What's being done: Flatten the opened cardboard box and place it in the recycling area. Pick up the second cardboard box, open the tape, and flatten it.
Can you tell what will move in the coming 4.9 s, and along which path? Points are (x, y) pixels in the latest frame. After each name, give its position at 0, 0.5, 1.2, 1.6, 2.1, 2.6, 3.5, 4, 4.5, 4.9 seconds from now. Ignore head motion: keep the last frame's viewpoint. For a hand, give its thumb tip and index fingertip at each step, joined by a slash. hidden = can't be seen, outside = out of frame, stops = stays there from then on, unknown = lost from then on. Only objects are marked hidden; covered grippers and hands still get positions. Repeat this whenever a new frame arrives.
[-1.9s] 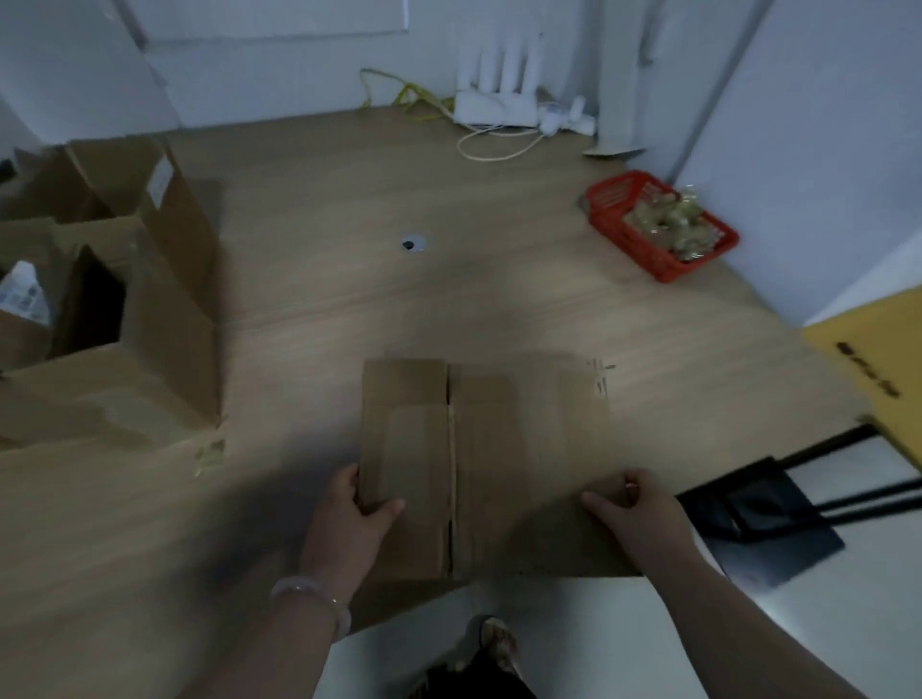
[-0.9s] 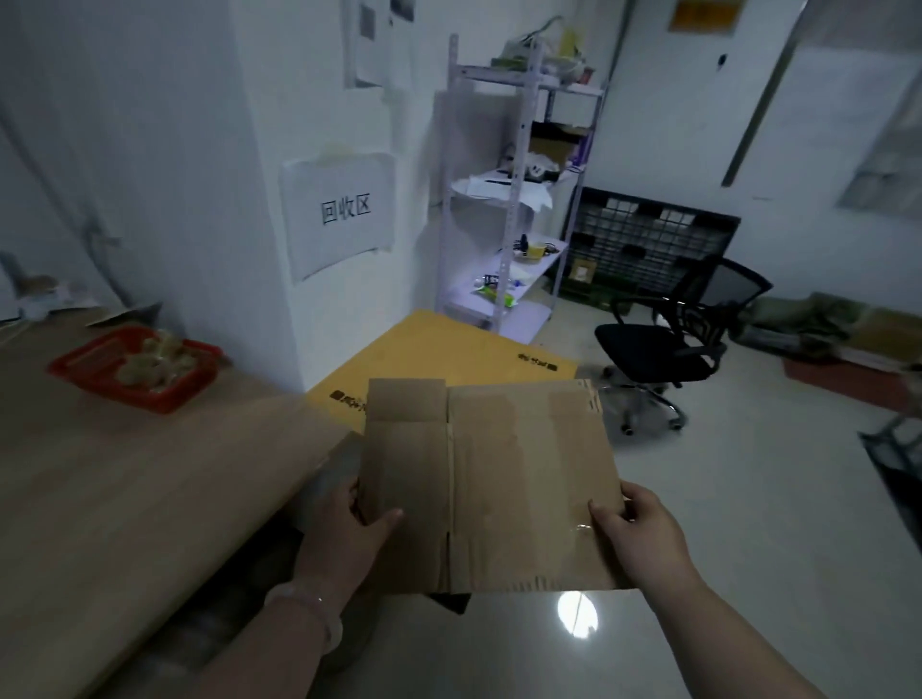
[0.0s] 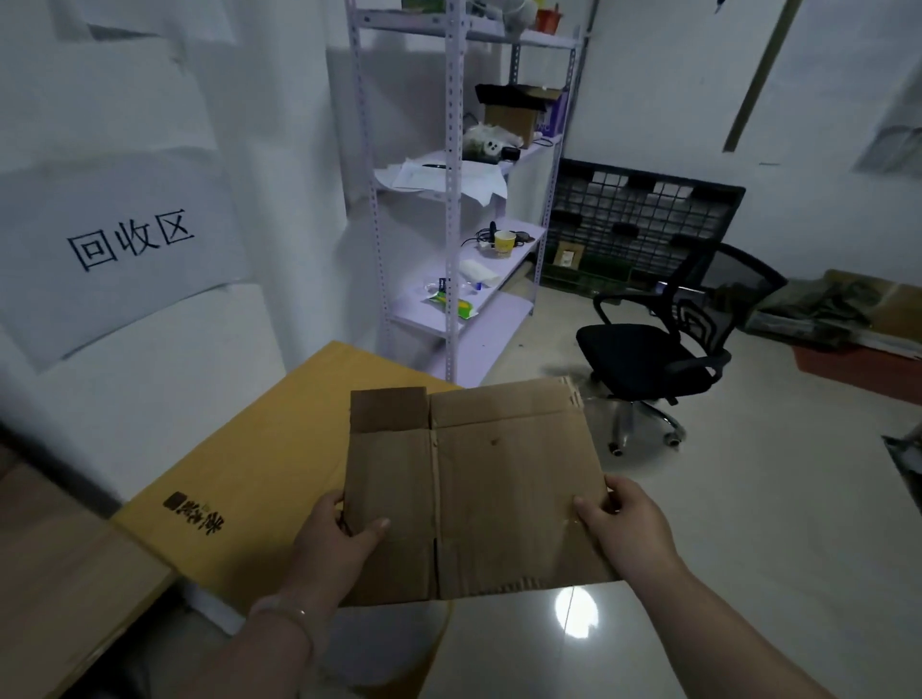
flattened cardboard box: (473, 493) (442, 439) (379, 443) (369, 435) (388, 416) (388, 416) hidden hidden hidden hidden
left hand: (387, 515)/(353, 486) (382, 493)/(328, 499) (344, 512)/(302, 532) (345, 500)/(308, 516) (362, 491)/(329, 498) (315, 581)/(242, 602) unknown
right hand: (577, 494)/(590, 473) (502, 413)/(504, 397) (422, 417)/(419, 404) (412, 415)/(411, 403) (399, 412)/(378, 392) (337, 507)/(264, 482) unknown

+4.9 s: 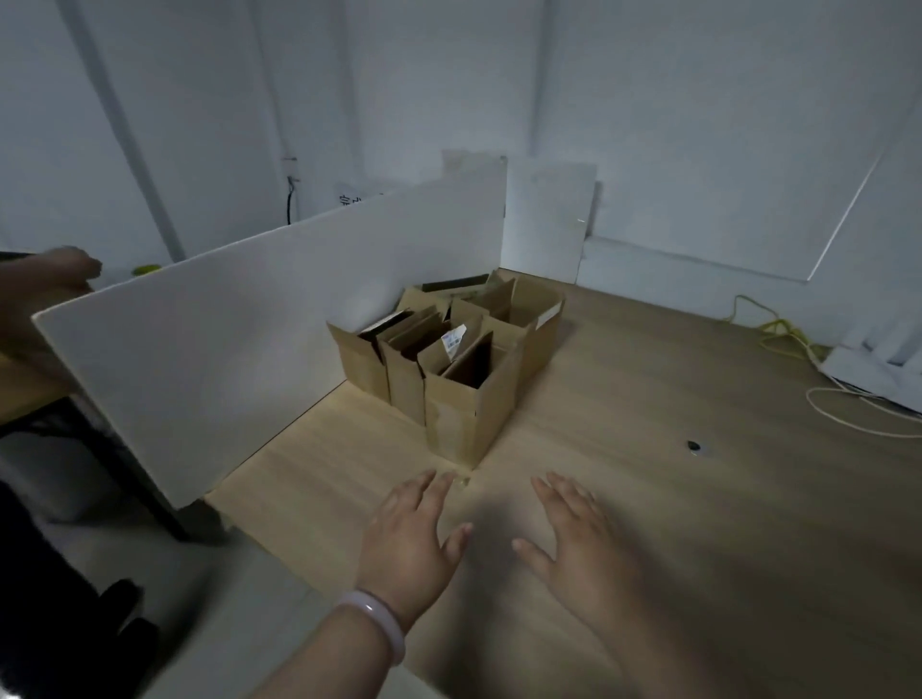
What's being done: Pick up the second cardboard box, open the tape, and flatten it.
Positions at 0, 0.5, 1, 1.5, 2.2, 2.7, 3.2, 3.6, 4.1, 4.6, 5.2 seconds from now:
narrow taped cardboard box: (473, 396) (473, 396) (477, 382) (500, 402) (512, 410) (591, 450) (649, 528) (668, 542) (662, 573) (656, 565) (682, 577)
left hand: (469, 523)/(449, 473) (473, 414)/(435, 383) (469, 391)/(422, 342) (469, 396)/(444, 376) (478, 392)/(457, 367) (527, 400)/(524, 369) (580, 472)/(591, 458) (600, 502)/(590, 478) (612, 499)/(606, 476) (610, 477)/(599, 467) (632, 494)/(626, 475)
right hand: (515, 532)/(534, 466) (521, 423)/(535, 388) (526, 364)/(539, 351) (553, 378)/(540, 379) (555, 389)/(566, 374) (626, 442)/(659, 414) (723, 538)/(739, 494) (774, 566)/(767, 540) (774, 547)/(767, 557) (740, 527)/(747, 549) (774, 548)/(778, 568)

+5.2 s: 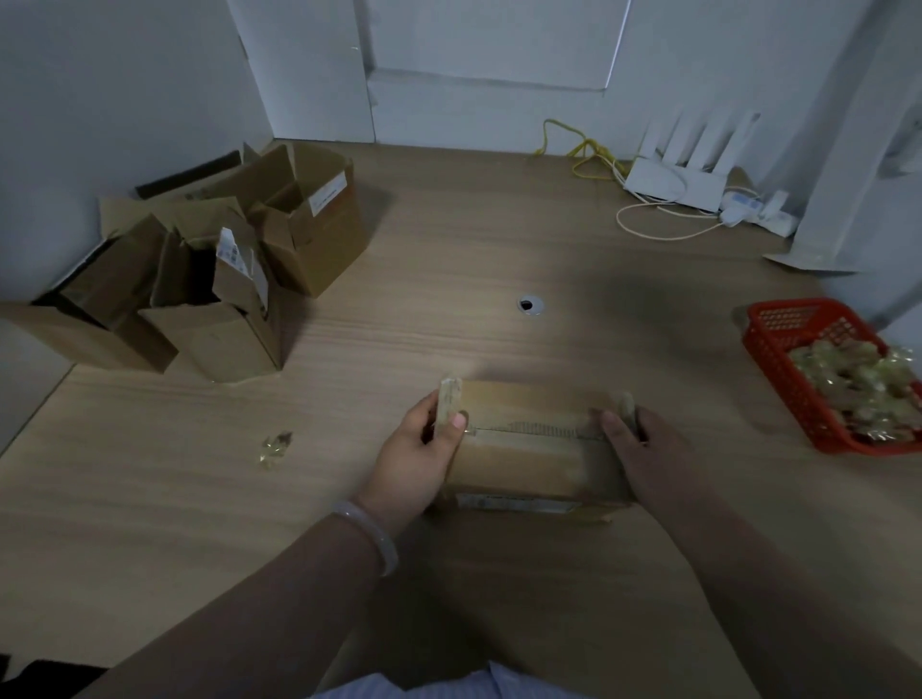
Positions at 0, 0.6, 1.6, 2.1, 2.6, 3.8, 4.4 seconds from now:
narrow taped cardboard box: (534, 450) (530, 485) (524, 487) stops
left hand: (458, 412)/(450, 387) (456, 461)/(449, 433) (423, 528)/(428, 533) (395, 465)/(400, 469) (434, 480)/(439, 478) (447, 418)/(448, 415) (428, 443)/(411, 426)
right hand: (605, 413)/(610, 426) (586, 457)/(615, 413) (492, 494)/(489, 442) stops

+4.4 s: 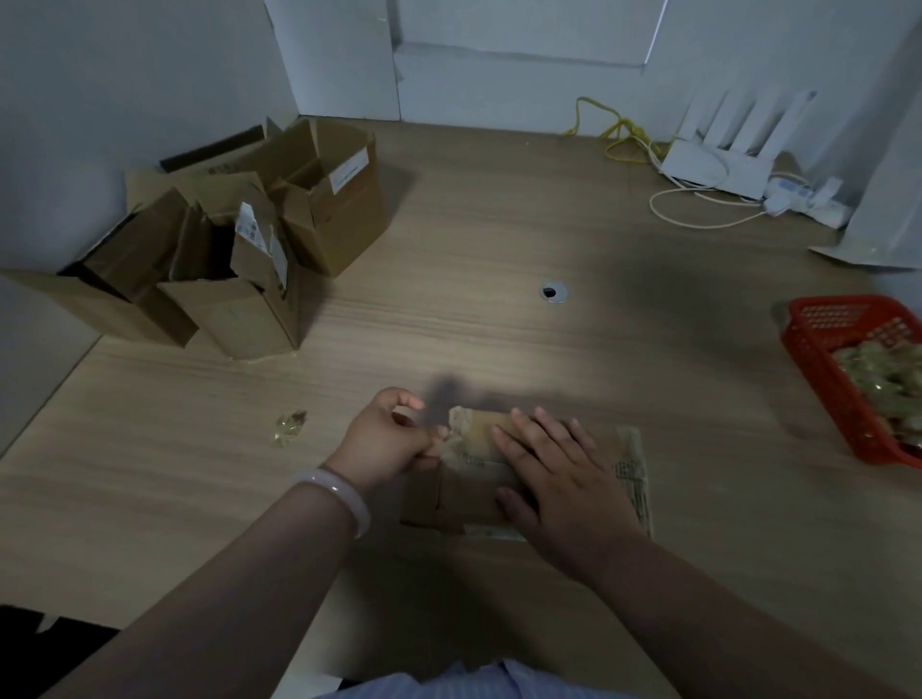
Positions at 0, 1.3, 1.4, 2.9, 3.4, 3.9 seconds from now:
narrow taped cardboard box: (536, 477) (535, 477) (535, 478) (544, 489) (519, 508) (521, 500)
left hand: (440, 431)/(423, 412) (425, 456)/(436, 433) (439, 466)/(448, 451) (535, 493)/(542, 431) (570, 508)/(563, 434) (572, 495)/(560, 419)
right hand: (501, 488)/(501, 432) (503, 493)/(501, 436) (502, 493)/(500, 436) (621, 454)/(613, 455) (614, 458)/(615, 469) (624, 480)/(625, 472)

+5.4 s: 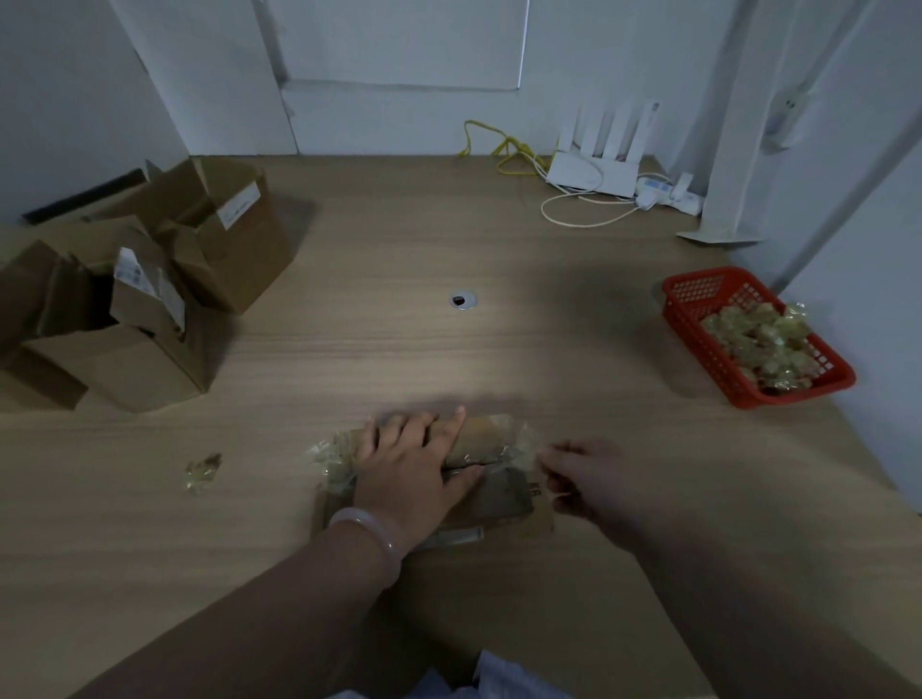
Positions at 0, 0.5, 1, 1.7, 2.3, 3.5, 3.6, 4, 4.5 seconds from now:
left hand: (479, 461)/(459, 398) (480, 463)/(457, 399) (479, 462)/(457, 398) (478, 462)/(456, 398) (476, 465)/(457, 404) (417, 424)/(422, 426) (427, 433)/(429, 422) (442, 482)/(451, 464) (446, 460)/(446, 453)
right hand: (533, 456)/(539, 471) (514, 456)/(522, 430) (519, 452)/(521, 460) (526, 473)/(516, 441) (524, 465)/(521, 463) (479, 487)/(478, 440) (479, 486)/(478, 441) (476, 483)/(474, 431) (461, 492)/(461, 426)

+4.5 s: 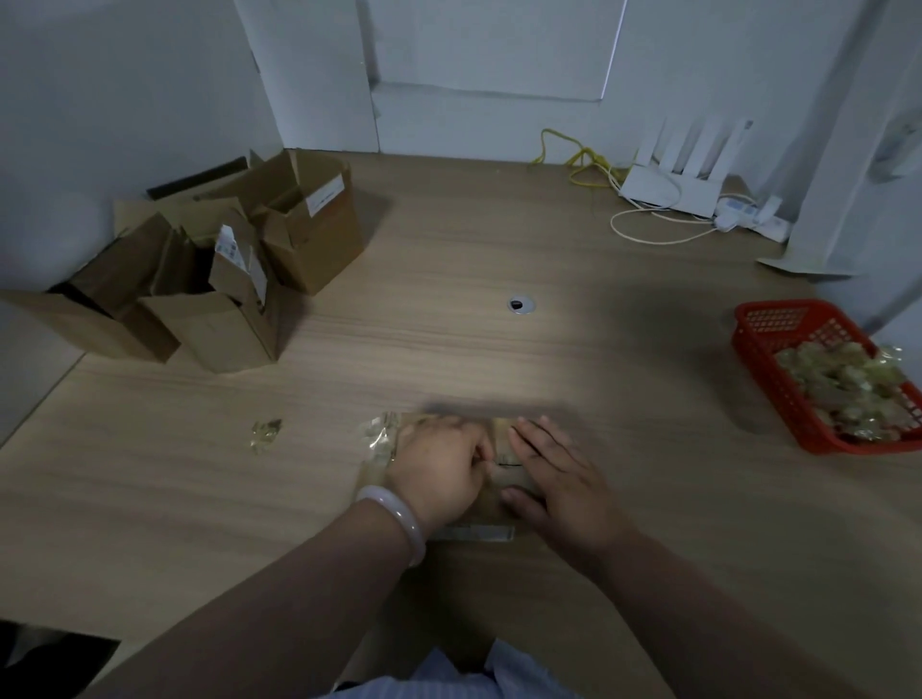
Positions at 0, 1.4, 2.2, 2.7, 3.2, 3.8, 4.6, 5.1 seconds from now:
narrow taped cardboard box: (473, 476) (462, 475) (456, 471) stops
left hand: (490, 454)/(491, 447) (427, 448)/(429, 430) (385, 446)/(384, 440) (390, 461)/(382, 433) (363, 448)/(354, 444) (361, 443)/(365, 430) (378, 440)/(377, 428) (359, 450)/(357, 451)
right hand: (501, 487)/(508, 423) (489, 487)/(492, 427) (478, 479)/(492, 430) stops

